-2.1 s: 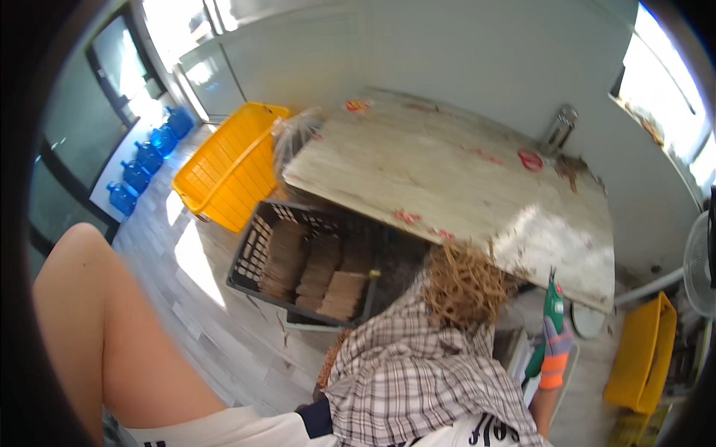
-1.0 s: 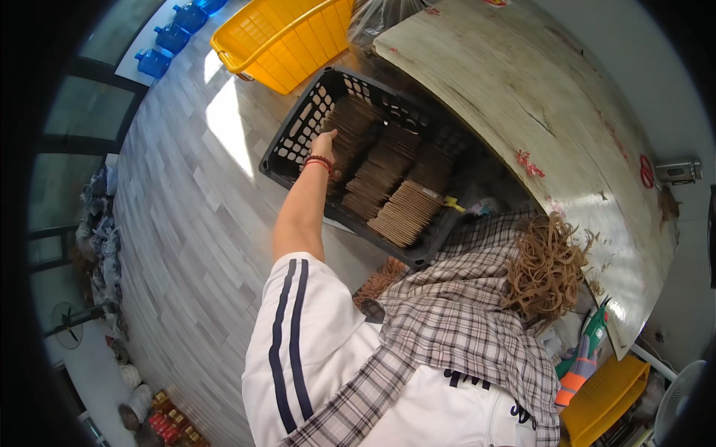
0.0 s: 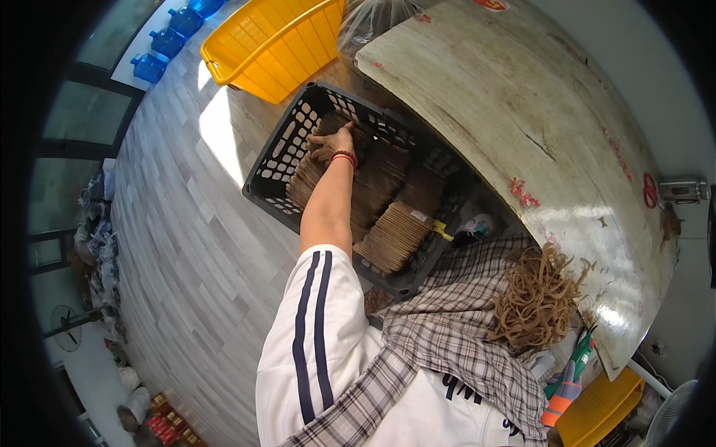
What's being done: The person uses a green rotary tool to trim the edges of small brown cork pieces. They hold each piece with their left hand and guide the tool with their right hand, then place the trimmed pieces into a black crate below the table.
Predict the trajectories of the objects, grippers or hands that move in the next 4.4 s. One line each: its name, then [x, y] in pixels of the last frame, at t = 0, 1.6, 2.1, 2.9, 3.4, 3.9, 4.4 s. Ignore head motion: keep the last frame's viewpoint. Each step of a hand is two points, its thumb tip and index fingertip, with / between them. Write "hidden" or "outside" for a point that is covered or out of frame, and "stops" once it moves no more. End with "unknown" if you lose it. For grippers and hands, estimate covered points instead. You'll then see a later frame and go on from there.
green electric cutter: [581, 358] [580, 360] [579, 364] [581, 360] [580, 364] [564, 367] [561, 351]
stack of brown pads: [333, 130] [329, 130] [330, 127] [335, 130] [532, 196] [631, 259] [627, 266]
brown rounded pad: hidden hidden hidden hidden hidden [612, 218] [603, 206]
left hand: [351, 124]/[307, 141] [348, 118]/[322, 122] [343, 116]/[319, 119] [316, 121]/[303, 113] [496, 136]/[494, 100] [582, 217]/[606, 249] [591, 203]/[601, 180]
right hand: [573, 368]/[571, 364] [575, 371]/[569, 370] [572, 369]/[570, 370] [573, 368]/[569, 370] [571, 368]/[571, 369] [555, 370]/[558, 369] [551, 354]/[558, 353]

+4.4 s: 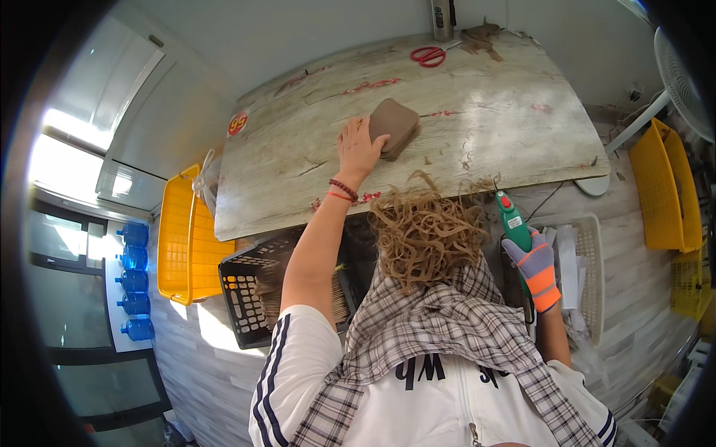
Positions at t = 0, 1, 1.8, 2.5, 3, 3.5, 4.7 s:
green electric cutter: [516, 229] [508, 210] [517, 211] [529, 225] [514, 229] [505, 238] [493, 221]
brown rounded pad: [393, 124] [419, 131] [454, 155] [454, 186] [453, 215] [424, 212] [329, 183]
left hand: [382, 136]/[367, 118] [425, 145]/[407, 128] [460, 171]/[448, 153] [442, 203]/[445, 178] [435, 227]/[446, 205] [411, 200]/[409, 187] [313, 178]/[300, 166]
right hand: [506, 243]/[520, 232] [499, 230]/[506, 217] [508, 232]/[513, 222] [526, 248]/[529, 233] [510, 252]/[515, 236] [506, 262]/[507, 249] [491, 240]/[496, 229]

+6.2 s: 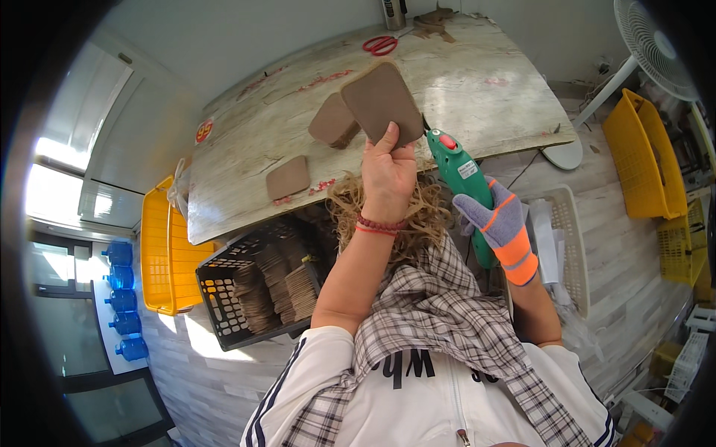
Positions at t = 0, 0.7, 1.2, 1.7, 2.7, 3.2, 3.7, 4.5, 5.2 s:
green electric cutter: [464, 177] [492, 172] [476, 189] [469, 199] [436, 196] [453, 199] [453, 196] [468, 178] [484, 190]
brown rounded pad: [383, 105] [407, 137] [406, 173] [375, 180] [331, 181] [283, 177] stops
brown rounded pad: [331, 118] [331, 118] [331, 118] [331, 118] [331, 118] [331, 118] [337, 111] [396, 120] [398, 157]
left hand: [390, 123]/[379, 111] [397, 158]/[396, 141] [390, 186]/[393, 164] [362, 169]/[359, 160] [319, 169]/[320, 157] [324, 133]/[304, 118] [334, 121]/[325, 122] [406, 140]/[393, 123] [382, 173]/[387, 149]
right hand: [455, 199]/[462, 189] [487, 197]/[491, 184] [474, 215]/[479, 198] [470, 224]/[474, 212] [436, 219]/[442, 203] [452, 219]/[458, 207] [450, 214]/[458, 202] [458, 196]/[466, 189] [482, 216]/[487, 200]

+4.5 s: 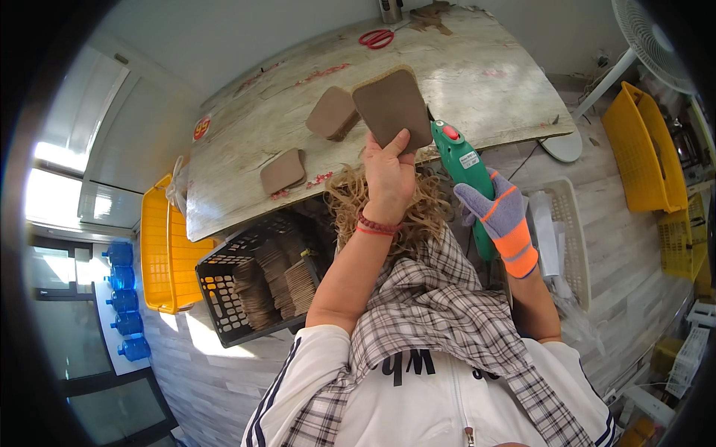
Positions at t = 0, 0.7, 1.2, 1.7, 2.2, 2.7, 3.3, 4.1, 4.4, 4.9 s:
green electric cutter: [467, 169] [482, 181] [461, 180] [442, 195] [419, 196] [440, 184] [446, 191] [454, 173] [461, 164] [475, 174]
brown rounded pad: [393, 111] [394, 148] [390, 180] [355, 181] [365, 213] [285, 172] stops
brown rounded pad: [331, 112] [331, 112] [331, 112] [331, 112] [331, 112] [331, 112] [335, 109] [371, 106] [391, 121] [391, 146]
left hand: [403, 131]/[390, 114] [380, 165]/[384, 141] [372, 187]/[380, 165] [347, 168]/[347, 159] [368, 196]/[369, 185] [270, 169]/[258, 158] [329, 123]/[316, 121] [381, 120]/[371, 110] [402, 140]/[394, 128] [385, 165]/[385, 150]
right hand: [456, 187]/[465, 180] [481, 207]/[486, 191] [461, 206]/[466, 192] [447, 219]/[452, 206] [419, 220]/[430, 205] [440, 204]/[446, 193] [446, 211]/[453, 199] [446, 194]/[456, 184] [451, 185]/[461, 178] [473, 200]/[479, 184]

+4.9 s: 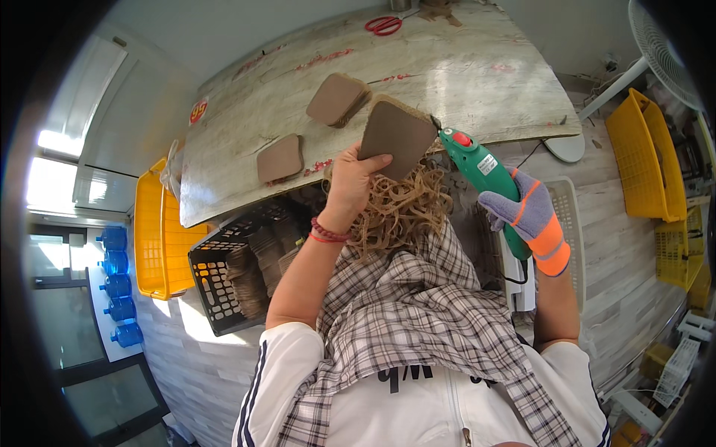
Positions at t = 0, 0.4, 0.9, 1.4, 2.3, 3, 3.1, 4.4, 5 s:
green electric cutter: [483, 171] [468, 181] [451, 182] [422, 188] [442, 181] [453, 161] [455, 161] [478, 180] [454, 184]
brown rounded pad: [397, 136] [395, 163] [356, 168] [356, 187] [276, 159] stops
brown rounded pad: [336, 98] [336, 98] [336, 98] [336, 98] [336, 98] [359, 80] [364, 82] [394, 148] [361, 172]
left hand: [389, 155]/[389, 140] [381, 178]/[388, 161] [347, 162]/[340, 152] [351, 173]/[350, 165] [324, 112]/[302, 99] [364, 97]/[352, 84] [369, 98]/[356, 84] [377, 166]/[383, 138] [348, 166]/[346, 151]
right hand: [480, 197]/[486, 181] [466, 208]/[473, 190] [452, 209]/[459, 195] [425, 215]/[434, 200] [441, 202]/[449, 192] [447, 183]/[455, 173] [447, 182]/[456, 173] [477, 207]/[483, 188] [455, 210]/[459, 195]

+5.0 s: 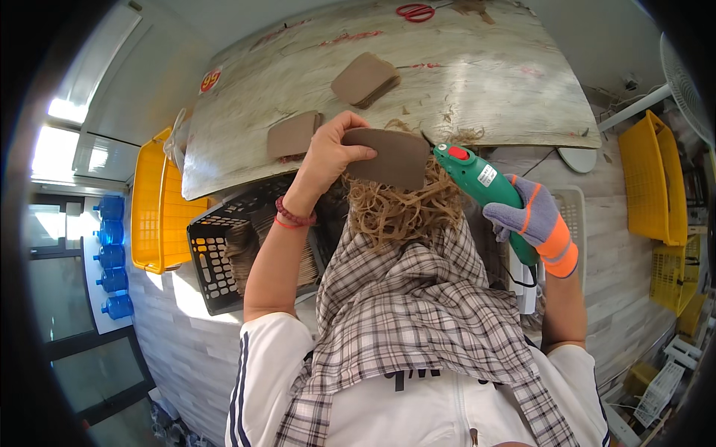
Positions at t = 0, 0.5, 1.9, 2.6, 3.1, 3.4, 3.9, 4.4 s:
green electric cutter: [483, 182] [454, 182] [475, 177] [493, 169] [510, 155] [515, 170] [490, 178] [476, 186]
brown rounded pad: [387, 158] [384, 173] [292, 132] stops
brown rounded pad: [362, 78] [362, 78] [363, 75] [420, 83] [445, 118] [437, 125] [423, 160] [380, 160]
left hand: [373, 151]/[372, 134] [377, 153]/[380, 144] [362, 90]/[344, 87] [424, 103]/[412, 88] [443, 137]/[438, 122] [423, 144]/[424, 125] [404, 175]/[411, 148] [370, 144]/[362, 134]
right hand: [483, 209]/[486, 194] [455, 211]/[463, 195] [471, 197]/[476, 186] [483, 189]/[490, 180] [498, 174]/[503, 168] [510, 194]/[513, 182] [487, 205]/[491, 191] [479, 214]/[482, 201]

